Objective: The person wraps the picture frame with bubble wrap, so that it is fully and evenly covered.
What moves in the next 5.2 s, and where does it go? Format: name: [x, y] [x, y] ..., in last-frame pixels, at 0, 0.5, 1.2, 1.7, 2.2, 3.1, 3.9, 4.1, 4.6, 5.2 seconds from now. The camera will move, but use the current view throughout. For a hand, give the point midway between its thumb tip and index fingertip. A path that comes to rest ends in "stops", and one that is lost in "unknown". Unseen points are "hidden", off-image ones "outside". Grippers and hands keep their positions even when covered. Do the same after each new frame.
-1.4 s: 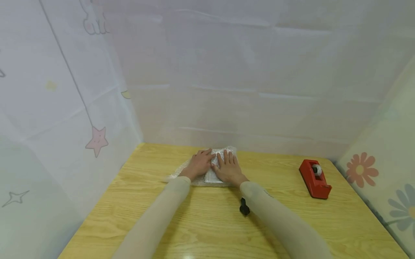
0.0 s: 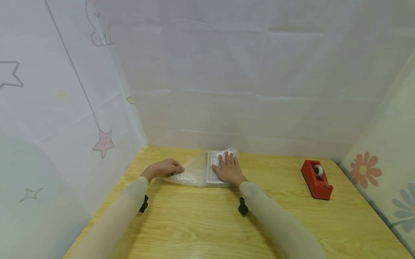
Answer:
clear bubble wrap sheet: [205, 170] [206, 170] [211, 169] [217, 169] [220, 168] [224, 170] stops
left hand: [175, 172] [173, 171] [187, 158] [200, 155] [207, 158] [214, 163] [216, 162] [222, 169] [228, 174] [231, 176]

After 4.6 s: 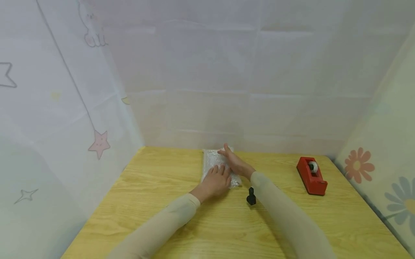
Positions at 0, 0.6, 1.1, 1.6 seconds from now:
right hand: [216, 149] [213, 152] [215, 156] [241, 159]

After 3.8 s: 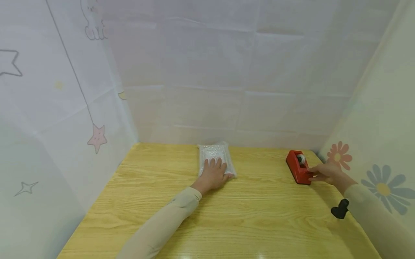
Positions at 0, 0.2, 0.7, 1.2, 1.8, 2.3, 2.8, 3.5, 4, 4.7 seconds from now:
strip of clear tape: [307, 168] [308, 169] [310, 172] [311, 174] [310, 176] [311, 176] [311, 178] [312, 187] [309, 186] [312, 188]
right hand: [304, 169] [305, 169] [304, 170] [307, 173] [308, 177] [315, 174] [313, 178] [306, 184] [304, 183] [307, 185]

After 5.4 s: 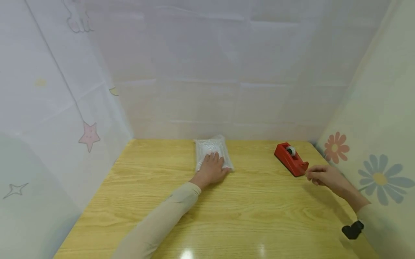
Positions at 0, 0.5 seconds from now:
strip of clear tape: [306, 174] [280, 159]
right hand: [301, 174] [274, 159]

